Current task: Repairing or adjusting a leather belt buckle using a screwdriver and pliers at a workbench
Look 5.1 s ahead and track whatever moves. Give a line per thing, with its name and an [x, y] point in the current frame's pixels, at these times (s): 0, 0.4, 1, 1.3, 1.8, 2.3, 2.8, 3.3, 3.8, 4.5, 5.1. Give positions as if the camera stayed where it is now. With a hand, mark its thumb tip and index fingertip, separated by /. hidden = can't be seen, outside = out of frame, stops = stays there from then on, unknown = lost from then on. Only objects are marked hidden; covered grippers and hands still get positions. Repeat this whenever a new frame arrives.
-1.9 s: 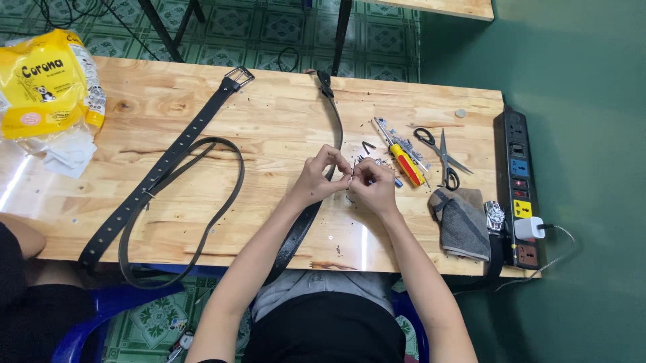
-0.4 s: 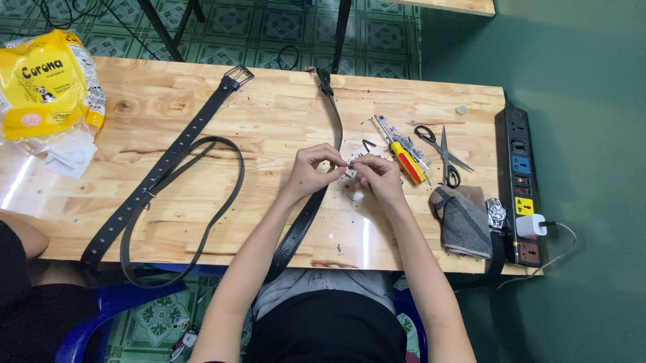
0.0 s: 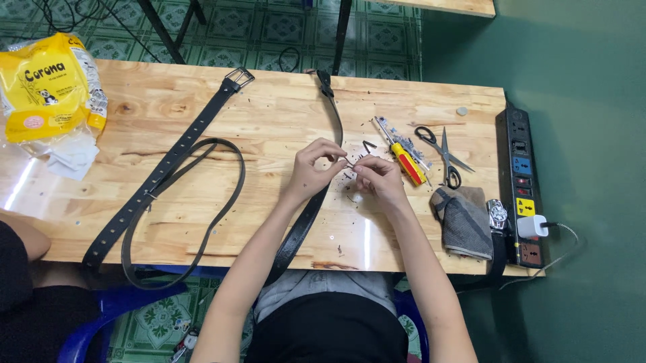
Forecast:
small thin black leather strip: [349, 163] [352, 159] [349, 166] [348, 166] [348, 167] [349, 160] [353, 161] [353, 160] [362, 164] [357, 163] [355, 157]
left hand: [347, 161]/[347, 153] [351, 165]/[353, 163] [347, 166]/[348, 166] [345, 166]/[346, 168] [345, 167]/[343, 171] [341, 160]/[340, 155] [354, 165]/[354, 158] [352, 162]/[354, 158] [340, 152]/[343, 146] [352, 163]/[354, 161] [338, 156]/[350, 156]
right hand: [355, 168]/[355, 166] [358, 165]/[357, 161] [352, 167]/[350, 166] [350, 168]/[349, 169] [349, 169]/[349, 170] [359, 164]/[357, 164] [357, 166]/[353, 167] [358, 168]/[356, 169] [371, 164]/[368, 167] [364, 163]/[360, 163] [365, 160]/[362, 158]

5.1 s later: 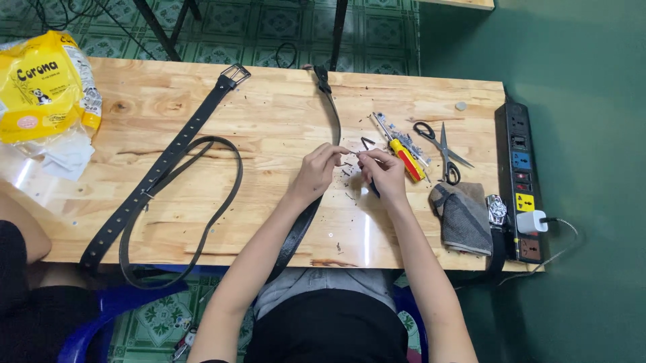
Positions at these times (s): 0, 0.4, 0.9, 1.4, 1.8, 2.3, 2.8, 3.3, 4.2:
small thin black leather strip: [353, 153] [355, 152] [352, 156] [349, 159] [346, 164] [344, 164] [348, 159] [349, 155] [347, 162]
left hand: [336, 153]/[348, 153] [345, 157]/[351, 154] [348, 158]/[352, 156] [345, 160]/[348, 160] [340, 164]/[339, 169] [340, 166]/[336, 170] [326, 150]/[326, 157] [336, 156]/[343, 159] [341, 161]/[342, 164]
right hand: [363, 157]/[360, 155] [363, 156]/[362, 152] [357, 159]/[353, 155] [351, 162]/[349, 158] [346, 167]/[343, 164] [346, 169]/[343, 165] [355, 160]/[352, 159] [354, 158]/[354, 154] [348, 165]/[347, 162]

